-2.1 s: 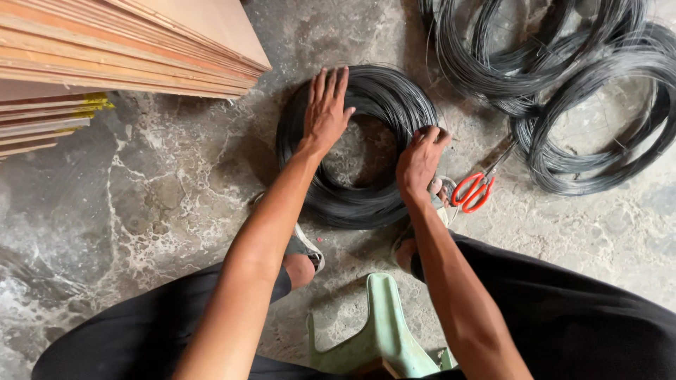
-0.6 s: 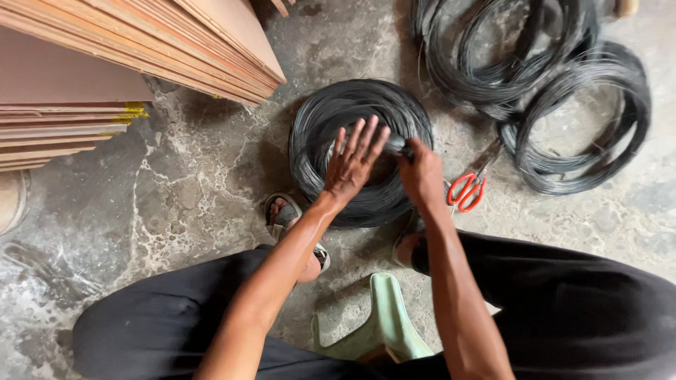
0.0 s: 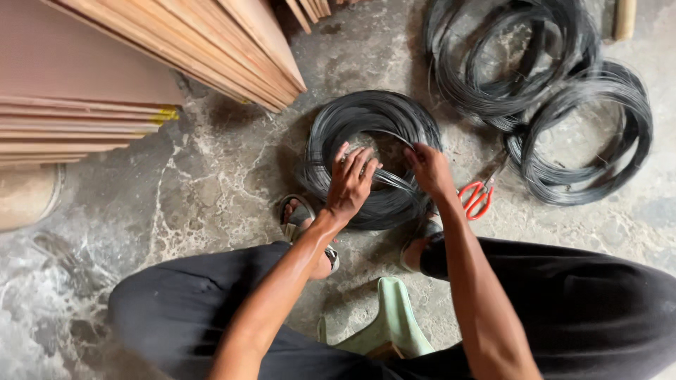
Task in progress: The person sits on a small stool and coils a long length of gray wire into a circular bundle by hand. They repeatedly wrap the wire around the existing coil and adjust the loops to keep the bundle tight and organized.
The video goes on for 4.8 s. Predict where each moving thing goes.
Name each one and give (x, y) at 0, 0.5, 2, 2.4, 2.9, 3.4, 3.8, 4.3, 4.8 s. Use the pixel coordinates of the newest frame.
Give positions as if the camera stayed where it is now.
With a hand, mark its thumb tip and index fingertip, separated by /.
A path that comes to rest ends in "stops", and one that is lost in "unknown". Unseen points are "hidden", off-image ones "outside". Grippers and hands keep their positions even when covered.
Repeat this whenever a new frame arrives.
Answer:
thin bundle of gray wire loops: (364, 172) (370, 181) (353, 181) (359, 181) (374, 166) (389, 143) (389, 142) (390, 146) (380, 154)
left hand: (383, 170)/(378, 164) (395, 177)/(387, 164) (354, 173)/(361, 149) (372, 164)/(388, 135) (394, 168)/(395, 157) (406, 137)/(417, 130) (407, 145)/(419, 138) (406, 148)/(417, 138) (394, 151)/(410, 132)
right hand: (404, 158)/(409, 165) (387, 203)/(390, 210) (420, 186)/(420, 177) (391, 200)/(395, 174) (408, 178)/(443, 157) (417, 139)/(430, 132) (423, 143)/(427, 143) (423, 150)/(422, 146) (416, 165)/(404, 167)

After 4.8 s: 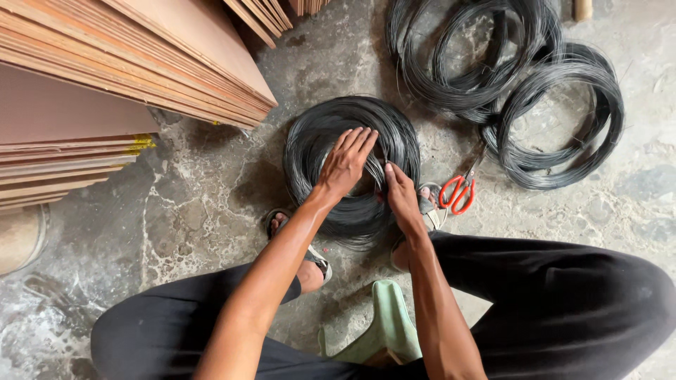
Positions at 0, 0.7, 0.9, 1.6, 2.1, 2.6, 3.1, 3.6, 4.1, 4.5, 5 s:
thin bundle of gray wire loops: (351, 164) (353, 161) (344, 165) (348, 167) (314, 189) (285, 215) (297, 253) (297, 213) (305, 189) (307, 179) (306, 182)
left hand: (365, 158)/(378, 139) (375, 160)/(371, 153) (366, 158)/(363, 150) (351, 168)/(352, 162) (303, 185)/(308, 175) (283, 192)/(285, 183) (323, 246)/(339, 230) (318, 209)/(327, 200) (329, 180)/(336, 175) (329, 168)/(335, 164) (327, 171)/(334, 163)
right hand: (386, 171)/(376, 174) (398, 158)/(392, 160) (425, 154)/(438, 147) (380, 192)/(382, 182) (367, 217)/(370, 221) (330, 253)/(331, 262) (322, 260)/(326, 275) (359, 198)/(389, 180) (398, 154)/(411, 132) (384, 130)/(390, 127) (393, 134)/(398, 132)

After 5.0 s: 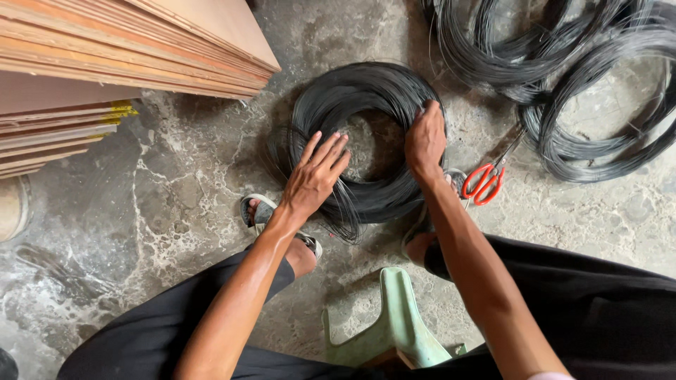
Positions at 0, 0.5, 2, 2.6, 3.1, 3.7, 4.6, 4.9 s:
thin bundle of gray wire loops: (315, 182) (311, 192) (280, 241) (277, 236) (299, 235) (328, 206) (332, 199) (344, 188)
left hand: (341, 169)/(349, 159) (336, 172)/(351, 157) (298, 246)/(301, 240) (293, 241)/(293, 239) (325, 218)/(348, 204) (370, 199)/(383, 188) (376, 196)/(373, 189) (384, 177)/(395, 169)
right hand: (420, 117)/(426, 114) (418, 136)/(421, 131) (402, 203)/(428, 200) (383, 221)/(387, 206) (364, 242)/(370, 220) (395, 220)/(389, 212) (443, 191)/(454, 184) (426, 164)/(452, 135)

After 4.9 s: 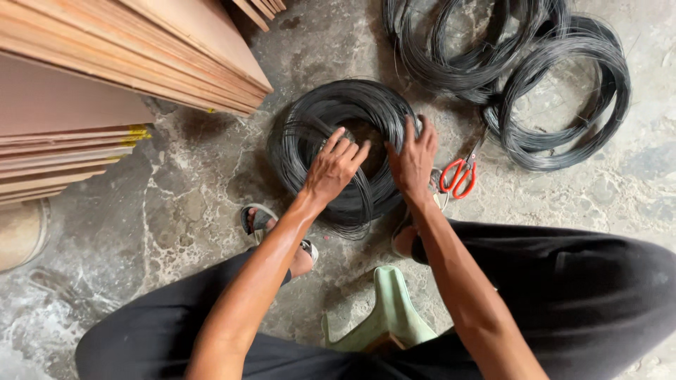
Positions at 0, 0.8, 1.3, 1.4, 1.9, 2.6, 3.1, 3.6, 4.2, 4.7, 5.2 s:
thin bundle of gray wire loops: (325, 169) (313, 161) (253, 214) (252, 214) (282, 199) (274, 224) (227, 217) (214, 213) (250, 185) (254, 180) (254, 181)
left hand: (359, 158)/(367, 149) (339, 150)/(340, 150) (287, 201)/(298, 194) (287, 198)/(302, 189) (298, 178)/(304, 173) (289, 219)/(300, 207) (252, 237)/(259, 226) (239, 241)/(246, 231) (256, 205)/(265, 210) (259, 194)/(274, 194) (261, 190)/(274, 189)
right hand: (398, 152)/(414, 123) (342, 190)/(349, 176) (309, 244)/(310, 257) (304, 245)/(309, 259) (303, 229)/(303, 242) (297, 260)/(302, 265) (379, 172)/(410, 154) (377, 155)/(406, 127) (344, 101)/(337, 83) (335, 92)/(332, 77) (342, 94)/(347, 82)

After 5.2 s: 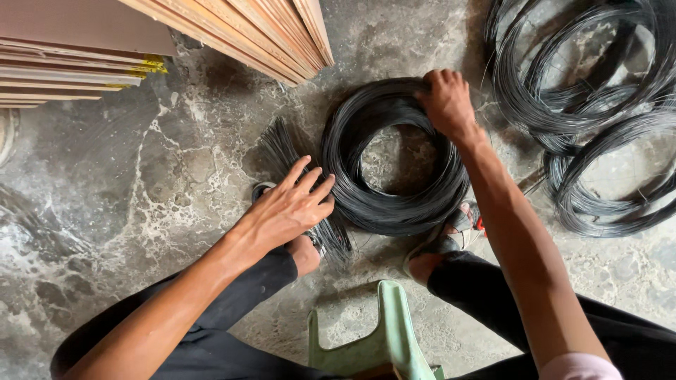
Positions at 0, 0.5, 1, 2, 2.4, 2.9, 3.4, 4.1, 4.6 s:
thin bundle of gray wire loops: (306, 190) (308, 192) (322, 194) (314, 201) (315, 229) (336, 223) (360, 201) (349, 214) (338, 241)
left hand: (312, 204)/(327, 206) (322, 208)/(330, 204) (336, 207)/(343, 202) (332, 205)/(336, 202) (339, 231)/(353, 223) (353, 213)/(391, 206) (395, 190)/(411, 191) (358, 202)/(364, 204) (342, 238)/(342, 231)
right hand: (420, 99)/(430, 88) (434, 109)/(444, 85) (449, 122)/(465, 118) (450, 151)/(473, 139) (439, 190)/(446, 178) (391, 217)/(395, 206) (417, 205)/(412, 218) (470, 215)/(518, 197) (386, 217)/(387, 223)

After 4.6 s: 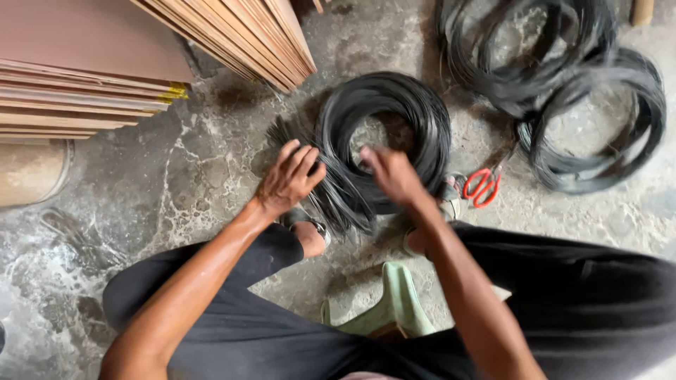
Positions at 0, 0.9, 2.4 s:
thin bundle of gray wire loops: (320, 177) (268, 191) (304, 186)
left hand: (323, 173)/(322, 170) (280, 193)/(281, 193) (292, 175)/(311, 158)
right hand: (358, 161)/(363, 170) (367, 199)/(373, 209) (345, 198)/(342, 181)

